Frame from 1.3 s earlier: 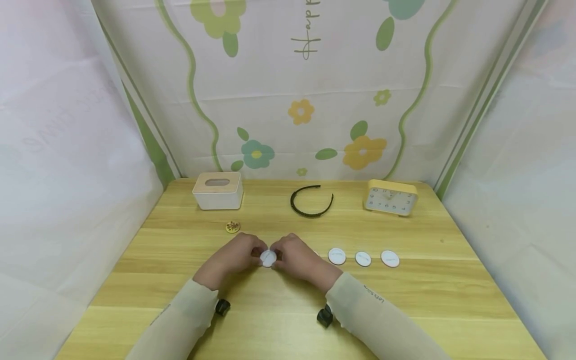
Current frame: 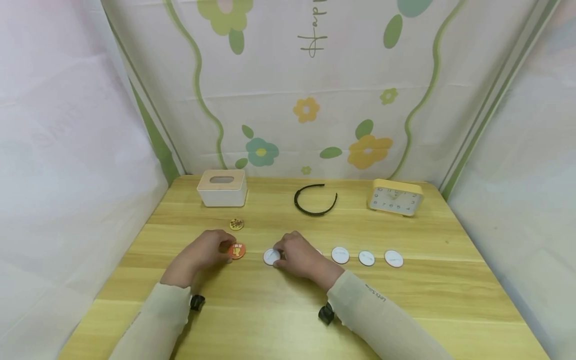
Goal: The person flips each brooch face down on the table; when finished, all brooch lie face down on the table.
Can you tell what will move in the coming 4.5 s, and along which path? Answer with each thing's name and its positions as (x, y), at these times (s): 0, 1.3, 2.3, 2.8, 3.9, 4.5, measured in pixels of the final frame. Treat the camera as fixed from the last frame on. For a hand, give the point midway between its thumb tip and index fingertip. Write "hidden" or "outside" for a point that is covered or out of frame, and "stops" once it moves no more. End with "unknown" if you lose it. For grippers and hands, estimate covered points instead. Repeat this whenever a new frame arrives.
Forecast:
round orange brooch with white back: (237, 251) (250, 257) (250, 251) (250, 251) (254, 257) (254, 257)
left hand: (231, 253) (248, 258) (245, 255) (245, 248) (249, 259) (245, 247)
right hand: (273, 261) (253, 263) (251, 256) (253, 252) (256, 261) (256, 260)

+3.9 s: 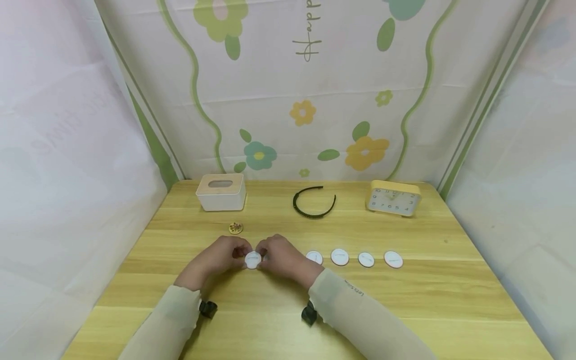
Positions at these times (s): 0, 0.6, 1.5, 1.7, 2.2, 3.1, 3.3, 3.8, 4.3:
round yellow patterned brooch with white back: (236, 228) (236, 228) (235, 228) (231, 235) (227, 257) stops
left hand: (248, 262) (244, 250) (235, 229) (231, 234) (228, 258) stops
right hand: (255, 264) (255, 263) (256, 263) (255, 263) (256, 262) (237, 260) (233, 262) (231, 262) (229, 257)

